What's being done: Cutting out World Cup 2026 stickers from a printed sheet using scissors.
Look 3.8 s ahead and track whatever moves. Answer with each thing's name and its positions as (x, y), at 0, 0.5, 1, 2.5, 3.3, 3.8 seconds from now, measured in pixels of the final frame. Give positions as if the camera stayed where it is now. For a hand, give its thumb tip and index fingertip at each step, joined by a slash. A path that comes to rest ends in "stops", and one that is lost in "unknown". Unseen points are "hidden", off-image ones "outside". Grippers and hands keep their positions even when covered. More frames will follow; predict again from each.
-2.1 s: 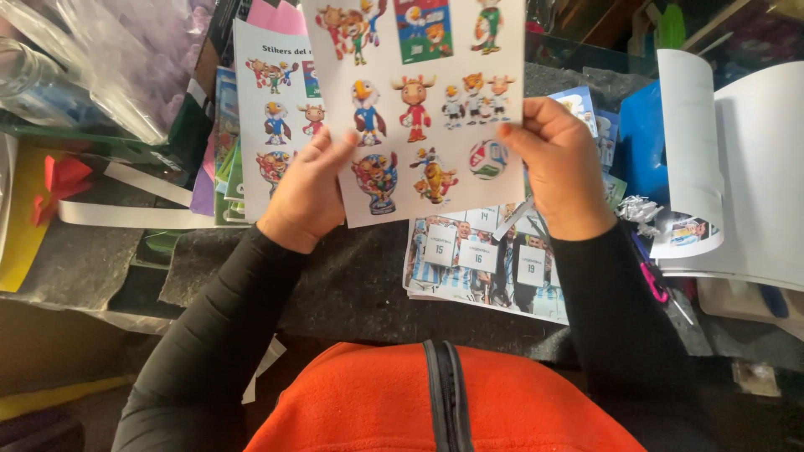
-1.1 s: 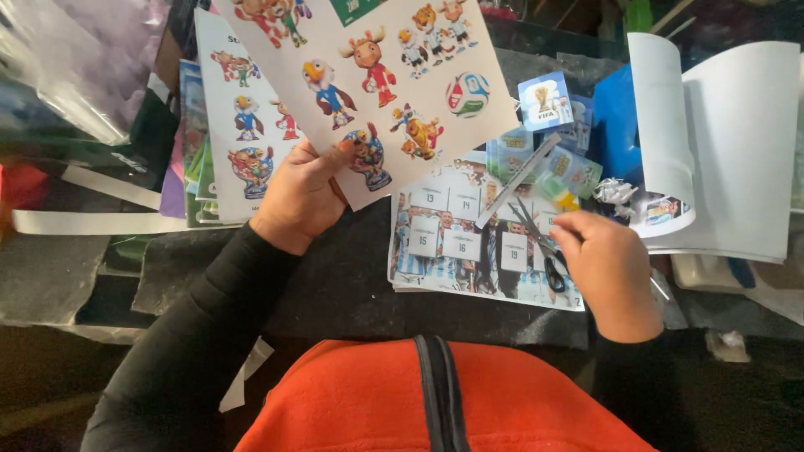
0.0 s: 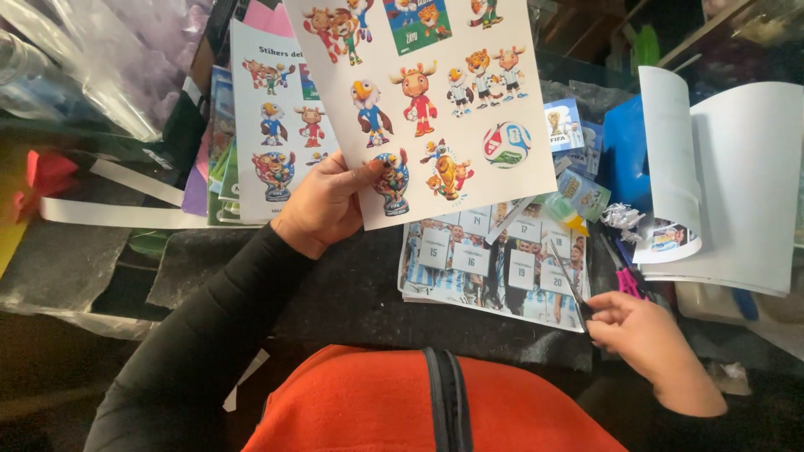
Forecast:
black-handled scissors: (570, 289) (579, 286) (515, 288) (445, 240) stops
right hand: (589, 328)/(593, 311) (586, 314)/(579, 274) (539, 322)/(518, 282) (466, 273)/(447, 241) stops

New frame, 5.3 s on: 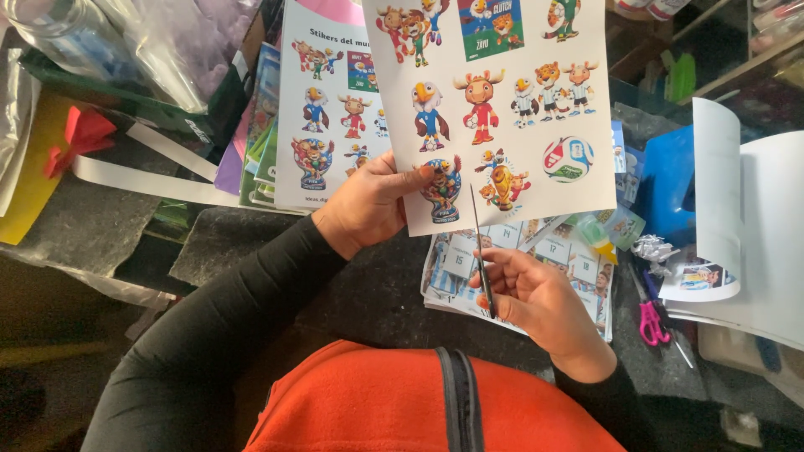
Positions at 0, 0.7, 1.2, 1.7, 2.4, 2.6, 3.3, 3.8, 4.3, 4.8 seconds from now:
mascot sticker sheet with trimmed bottom edge: (486, 94) (486, 96) (484, 96) (484, 95) (482, 99) (482, 98) (482, 96) (483, 98) (448, 87) (447, 87)
black-handled scissors: (481, 256) (485, 255) (488, 256) (486, 256) (491, 254) (499, 252) (503, 256) (500, 253) (534, 258) (639, 287)
left hand: (428, 169)/(443, 155) (429, 168)/(445, 156) (427, 169)/(443, 155) (428, 170)/(442, 159) (429, 171)/(444, 157) (429, 170)/(446, 157) (429, 171)/(444, 159) (431, 175)/(447, 161) (413, 160)/(429, 149) (424, 158)/(437, 137)
right hand: (492, 298)/(479, 255) (493, 295)/(480, 256) (497, 296)/(478, 256) (499, 294)/(480, 256) (497, 293)/(480, 257) (498, 292)/(479, 255) (499, 295)/(480, 257) (501, 293)/(481, 255) (515, 307)/(506, 266) (601, 331)/(614, 294)

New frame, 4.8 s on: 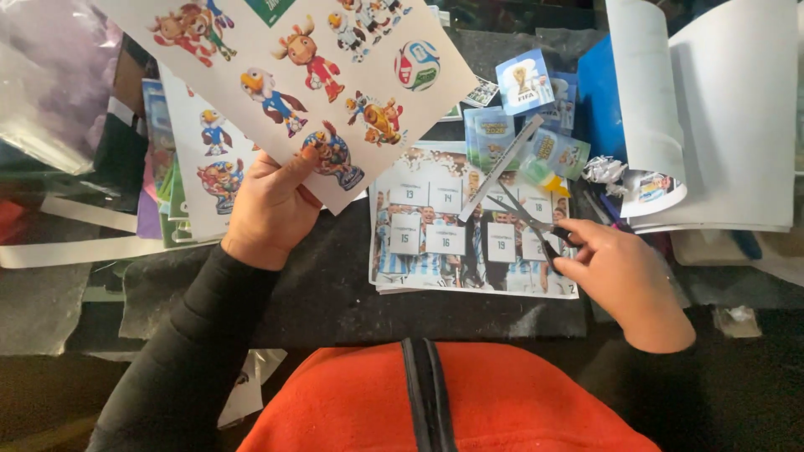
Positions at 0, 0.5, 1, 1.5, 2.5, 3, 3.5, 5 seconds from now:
mascot sticker sheet with trimmed bottom edge: (304, 65) (331, 107) (316, 116) (344, 140) (256, 124) (339, 140) (388, 162) (419, 216)
black-handled scissors: (533, 223) (573, 222) (588, 219) (575, 220) stops
narrow printed paper strip: (500, 168) (500, 168) (500, 168) (500, 168) (496, 149) (565, 140) (559, 152) (559, 152)
mascot sticker sheet with footer text: (214, 151) (214, 151) (214, 151) (214, 151) (214, 151) (214, 151) (214, 151) (239, 115)
left hand: (308, 148)/(318, 121) (355, 193)/(361, 166) (352, 204)/(355, 183) (371, 230)/(374, 219) (306, 213)/(303, 190) (371, 226)/(371, 205) (428, 256)/(436, 225) (274, 218)/(269, 172)
right hand: (558, 264)/(563, 223) (576, 260)/(587, 226) (588, 251)/(598, 219) (533, 233)/(539, 209) (460, 202)/(460, 199) (554, 191)/(552, 182) (482, 215)/(496, 176) (508, 234)/(510, 192)

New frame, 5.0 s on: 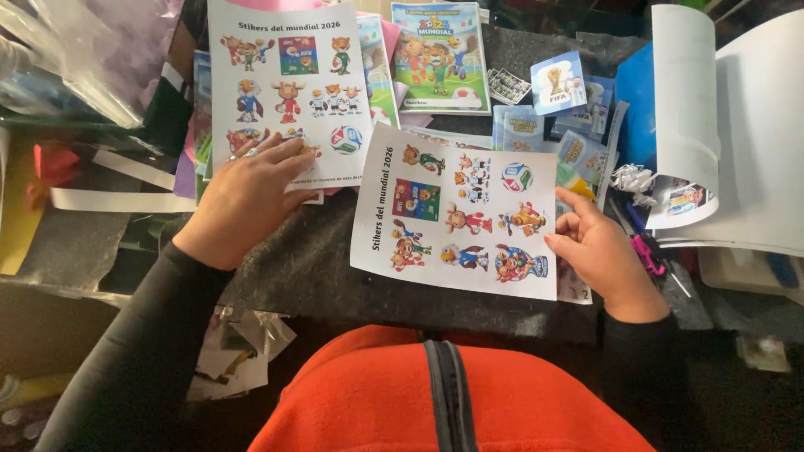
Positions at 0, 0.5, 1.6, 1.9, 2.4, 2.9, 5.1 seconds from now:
mascot sticker sheet with trimmed bottom edge: (455, 211) (462, 219) (473, 219) (473, 212) (477, 207) (480, 203) (473, 201)
left hand: (313, 199)/(312, 153) (416, 125)/(427, 118) (439, 300)/(469, 256) (444, 292)/(469, 253) (446, 288)/(471, 249) (453, 287)/(472, 248) (480, 300)/(498, 253)
right hand: (547, 239)/(554, 195) (553, 244)/(558, 197) (632, 224)/(638, 204) (656, 227)/(663, 224) (646, 221)/(651, 209) (629, 221)/(637, 218) outside

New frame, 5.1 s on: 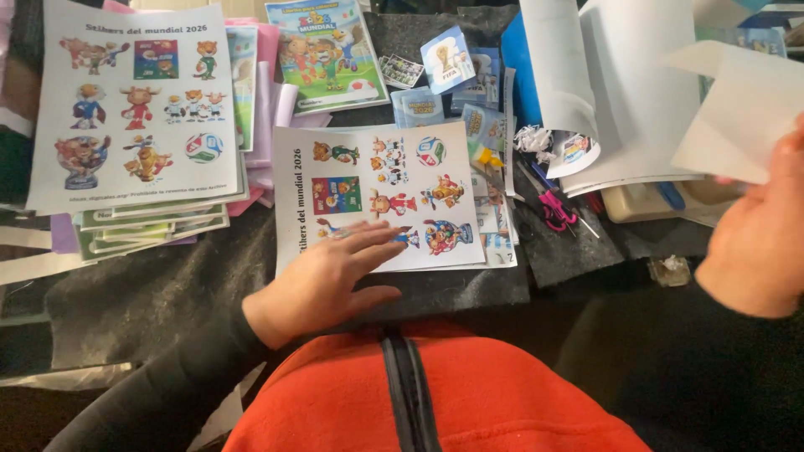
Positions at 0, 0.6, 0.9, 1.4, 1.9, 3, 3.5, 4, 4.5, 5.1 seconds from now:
mascot sticker sheet with trimmed bottom edge: (377, 197) (377, 197) (377, 197) (377, 197) (366, 202) (354, 194) stops
white rectangular backing paper piece: (739, 113) (413, 178) (400, 210) (435, 234) (478, 237) (469, 249) stops
left hand: (390, 294)/(399, 244) (370, 213)/(376, 212) (375, 256)/(386, 248) (336, 232)/(338, 209) (279, 258)/(250, 268) (385, 288)/(395, 268) (383, 292)/(396, 272) stops
right hand: (755, 153)/(766, 135) (462, 211)/(478, 197) (416, 261)/(412, 214) (474, 226)/(466, 219) (505, 229)/(498, 218) (493, 242)/(482, 225) (492, 247)/(479, 228) stops

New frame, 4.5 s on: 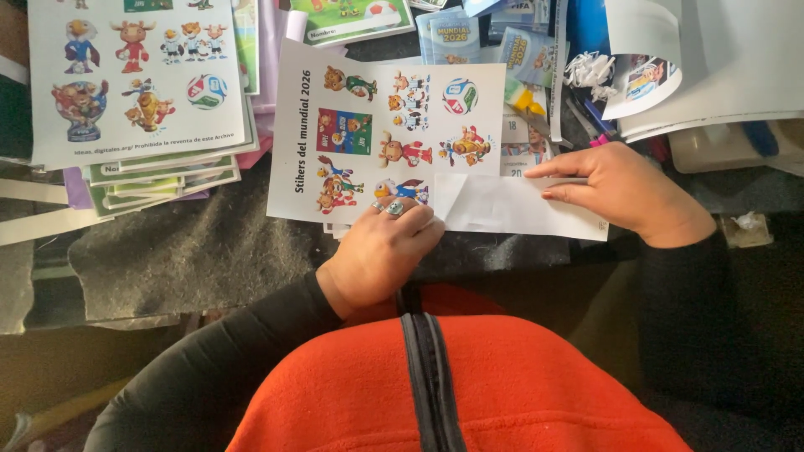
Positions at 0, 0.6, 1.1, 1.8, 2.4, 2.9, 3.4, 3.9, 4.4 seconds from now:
white rectangular backing paper piece: (521, 205) (521, 206) (517, 205) (508, 205) (506, 208) (511, 206) (500, 204) (500, 208) (504, 222)
left hand: (420, 246)/(437, 228) (419, 250)/(436, 231) (420, 246)/(433, 231) (420, 247)/(431, 232) (419, 249)/(428, 234) (452, 274)/(471, 233) (450, 279)/(474, 241) stops
right hand: (542, 198)/(528, 175) (542, 199)/(527, 176) (538, 196)/(527, 172) (484, 225)/(478, 199) (472, 234)/(449, 189) (479, 227)/(452, 180) (489, 219)/(487, 172) (502, 204)/(505, 180) (507, 201)/(510, 190)

